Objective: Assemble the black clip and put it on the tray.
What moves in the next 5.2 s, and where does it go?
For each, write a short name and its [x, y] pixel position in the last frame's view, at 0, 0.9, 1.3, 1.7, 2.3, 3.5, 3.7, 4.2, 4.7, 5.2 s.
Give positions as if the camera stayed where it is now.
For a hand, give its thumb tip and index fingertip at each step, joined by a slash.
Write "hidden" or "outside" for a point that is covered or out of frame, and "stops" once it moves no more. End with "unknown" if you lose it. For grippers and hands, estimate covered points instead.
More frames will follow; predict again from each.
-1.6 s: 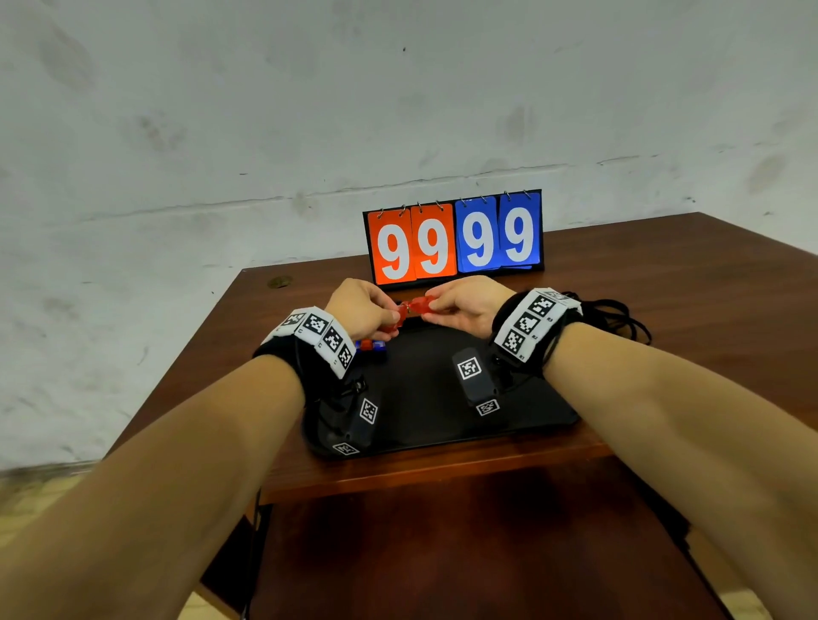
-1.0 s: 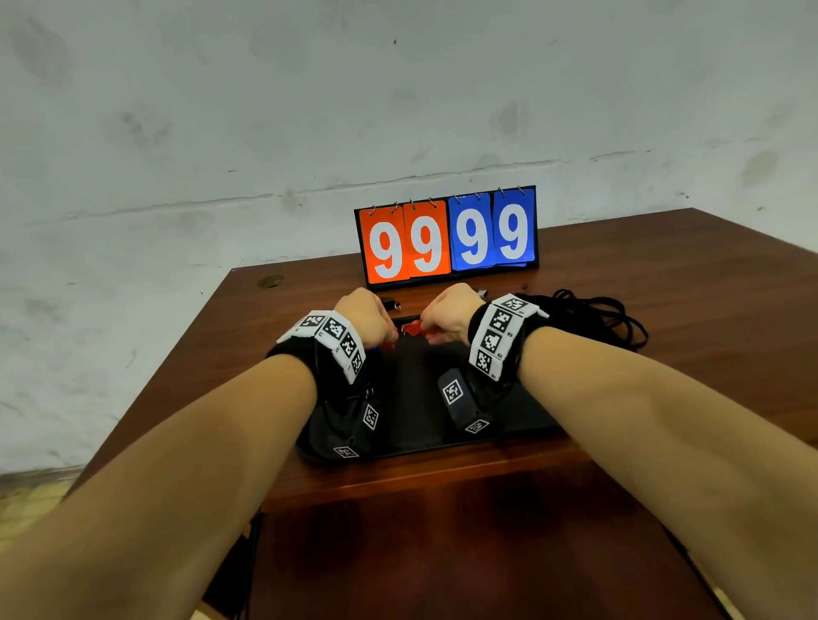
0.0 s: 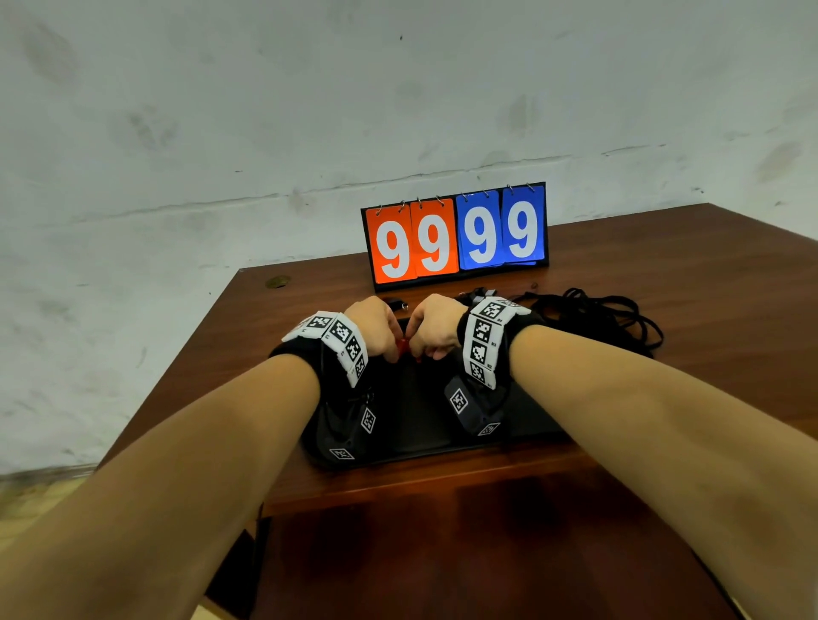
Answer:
black clip-like whistle: [396, 304] [396, 304] [396, 304] [396, 304] [396, 304] [400, 294] [404, 281] [402, 282] [394, 279] [406, 281]
black clip-like whistle: hidden hidden hidden hidden [465, 298] hidden hidden [460, 301] [457, 278] [456, 287]
left hand: [397, 362]/[403, 345] [390, 355]/[396, 331] [392, 346]/[395, 331] [393, 332]/[393, 324] [389, 306]/[396, 302] [395, 307]/[405, 293] [405, 288]/[409, 279] [401, 271]/[407, 261] [404, 287]/[398, 267] [422, 291]/[417, 277]
right hand: [412, 355]/[410, 346] [414, 343]/[411, 336] [406, 341]/[404, 334] [414, 327]/[410, 321] [489, 281]/[472, 277] [466, 306]/[459, 300] [469, 303]/[463, 300] [468, 298]/[468, 292] [460, 286]/[460, 272] [440, 272]/[443, 267]

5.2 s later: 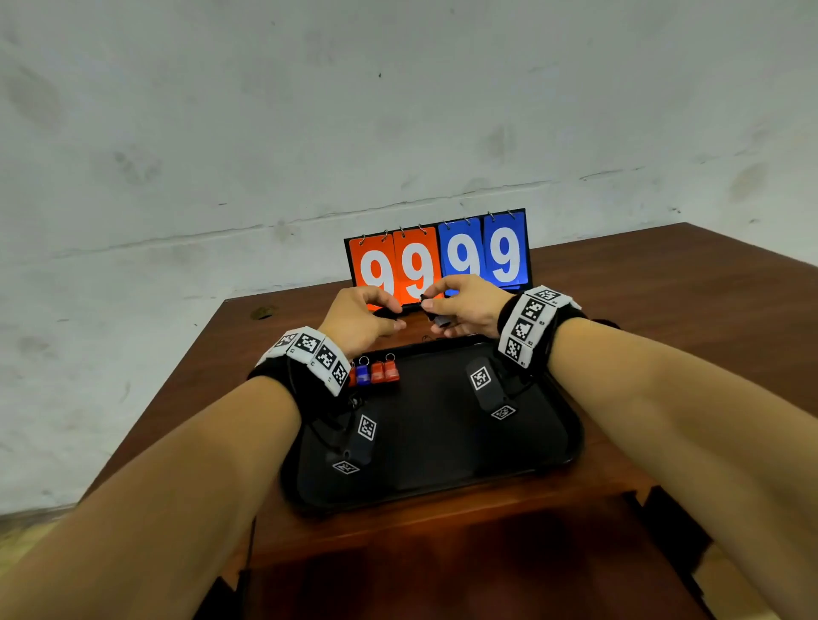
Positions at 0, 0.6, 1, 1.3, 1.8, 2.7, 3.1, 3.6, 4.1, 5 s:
black clip-like whistle: [387, 313] [393, 321] [398, 321] [396, 335] [403, 337] [414, 334] [417, 342] [420, 354] [418, 369] [406, 369]
black clip-like whistle: [438, 317] [436, 326] [432, 331] [431, 335] [429, 337] [432, 335] [432, 340] [435, 353] [432, 363] [423, 370]
left hand: [404, 323]/[399, 308] [403, 337]/[406, 314] [406, 334]/[396, 318] [407, 325]/[398, 318] [399, 326]/[396, 320] [408, 338]/[406, 327] [419, 336]/[421, 325] [416, 354]/[417, 346] [413, 379]/[415, 363] [407, 387]/[408, 359]
right hand: [422, 303]/[425, 298] [425, 313]/[421, 318] [420, 325]/[418, 326] [417, 329]/[417, 329] [425, 336]/[422, 326] [426, 332]/[422, 331] [426, 337]/[423, 332] [426, 343]/[434, 346] [421, 354]/[433, 358] [416, 359]/[426, 364]

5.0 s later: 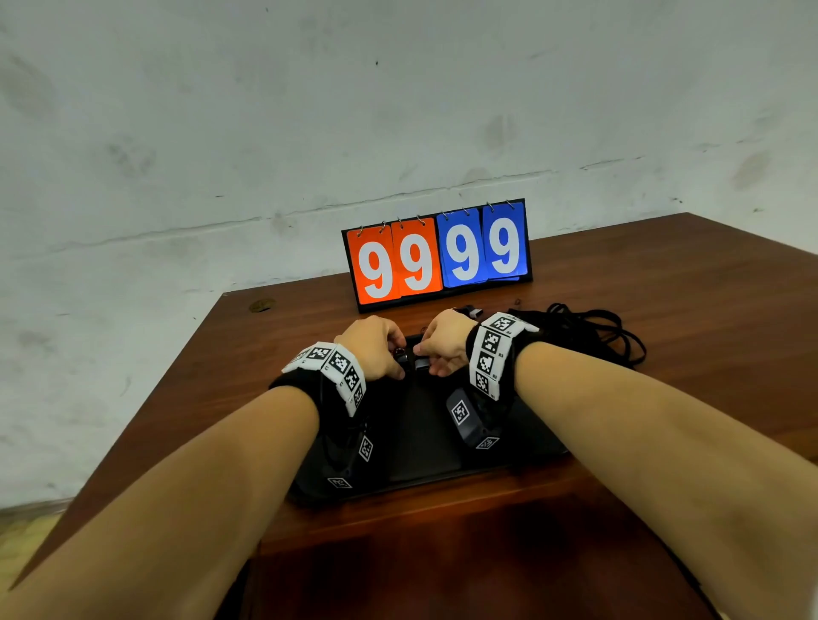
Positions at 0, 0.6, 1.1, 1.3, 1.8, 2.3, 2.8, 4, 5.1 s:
black clip-like whistle: [470, 313] [470, 313] [470, 313] [470, 313] [458, 309] [455, 295] [449, 320] [440, 354] [427, 360]
left hand: [405, 378]/[406, 350] [402, 373]/[402, 354] [418, 333]/[416, 331] [434, 324]/[433, 323] [433, 320]/[436, 321] [435, 321]/[436, 311] [452, 329]/[440, 304] [410, 351]/[413, 341] [411, 363]/[411, 348]
right hand: [415, 351]/[425, 356] [419, 357]/[414, 349] [460, 315]/[455, 314] [481, 315]/[477, 316] [451, 320]/[456, 318] [457, 296]/[451, 298] [451, 318]/[448, 316] [436, 349]/[431, 346] [428, 357]/[428, 353]

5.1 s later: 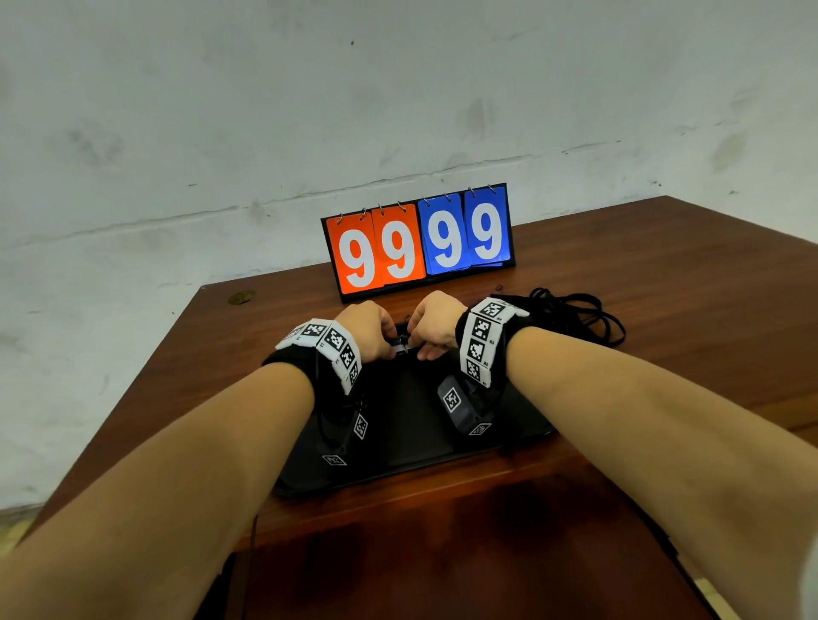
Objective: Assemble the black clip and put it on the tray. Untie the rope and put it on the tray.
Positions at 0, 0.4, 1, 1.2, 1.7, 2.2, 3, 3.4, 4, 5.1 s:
black rope lanyard: hidden hidden hidden hidden hidden hidden [635, 213] [630, 232] [616, 229] [610, 248]
tangled bundle of black ropes: [571, 316] [571, 316] [571, 316] [571, 316] [571, 316] [582, 336] [580, 328] stops
left hand: [394, 352]/[394, 336] [395, 349]/[394, 333] [474, 310]/[472, 305] [536, 309]/[532, 305] [570, 327]/[570, 325] [575, 345]/[571, 333] [584, 277]/[581, 252] [641, 270]/[621, 258] [541, 241]/[549, 253] [602, 238]/[618, 238]
right hand: [411, 345]/[411, 341] [410, 338]/[410, 334] [500, 313]/[493, 305] [584, 307]/[576, 295] [639, 317]/[618, 303] [605, 337]/[590, 336] [659, 236]/[648, 222] [654, 244]/[661, 228] [679, 241]/[668, 222] [572, 279]/[574, 283]

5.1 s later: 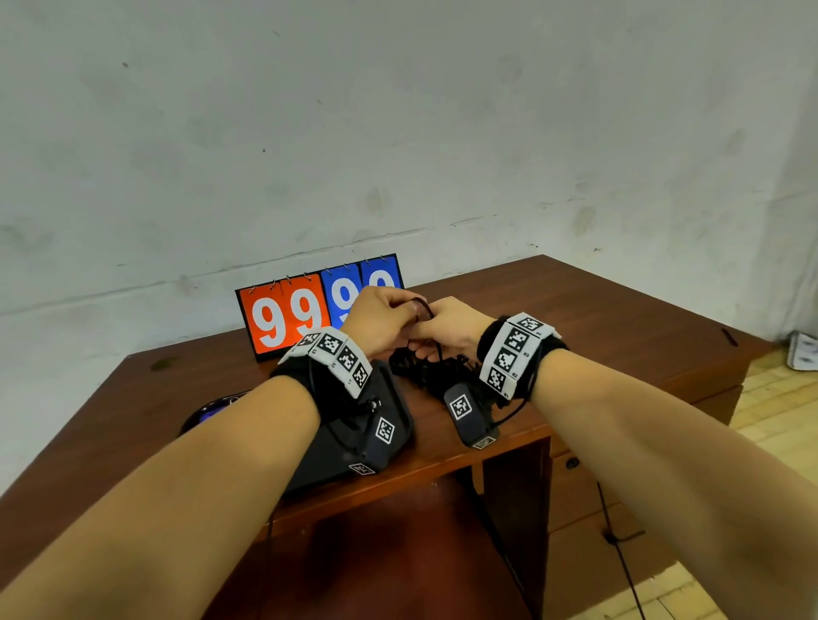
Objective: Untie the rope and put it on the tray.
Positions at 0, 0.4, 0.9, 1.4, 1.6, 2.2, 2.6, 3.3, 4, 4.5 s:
black rope lanyard: [424, 308] [416, 313] [419, 309] [423, 324] [410, 332] [364, 305] [289, 316] [217, 398] [276, 430] [276, 449]
left hand: [415, 301]/[428, 301] [395, 332]/[396, 336] [423, 335]/[423, 333] [377, 329]/[385, 326] [391, 324]/[393, 321] [323, 305]/[334, 295] [207, 328]/[216, 311] [66, 432]/[75, 419] [132, 469]/[138, 460] [137, 467]/[142, 465]
right hand: [403, 332]/[405, 335] [420, 301]/[417, 305] [429, 304]/[426, 302] [457, 313]/[453, 302] [422, 317]/[416, 300] [399, 301]/[393, 314] [371, 302]/[373, 316] [351, 361]/[353, 371] [392, 393]/[399, 402] [395, 394]/[391, 399]

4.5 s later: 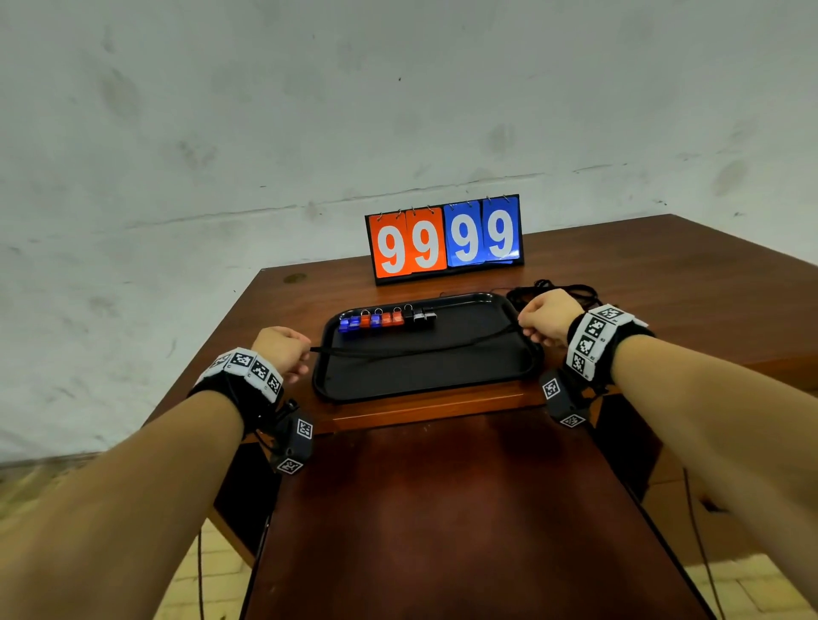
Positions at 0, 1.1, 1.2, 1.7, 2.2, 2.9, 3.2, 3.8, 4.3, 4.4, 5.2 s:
black rope lanyard: hidden hidden hidden hidden hidden hidden [549, 272] [568, 241] [579, 258] [578, 261] [587, 255]
tangled bundle of black ropes: [544, 293] [544, 293] [544, 293] [544, 293] [544, 293] [554, 313] [560, 310] [571, 301] [579, 304] [579, 306] [581, 311]
left hand: [303, 348]/[308, 346] [323, 323]/[331, 322] [349, 309]/[357, 310] [511, 281]/[514, 288] [560, 279]/[566, 280] [528, 270]/[533, 272] [534, 272]/[537, 275] [538, 250]/[545, 239] [558, 259]/[568, 269] [563, 261]/[571, 269] [570, 251]/[573, 258]
right hand: [523, 323]/[521, 326] [544, 314]/[539, 317] [549, 311]/[544, 313] [640, 296]/[628, 297] [610, 297]/[599, 292] [557, 295]/[553, 296] [569, 278]/[559, 282] [588, 252]/[577, 239] [598, 263]/[587, 255] [601, 266]/[587, 259] [616, 281]/[596, 284]

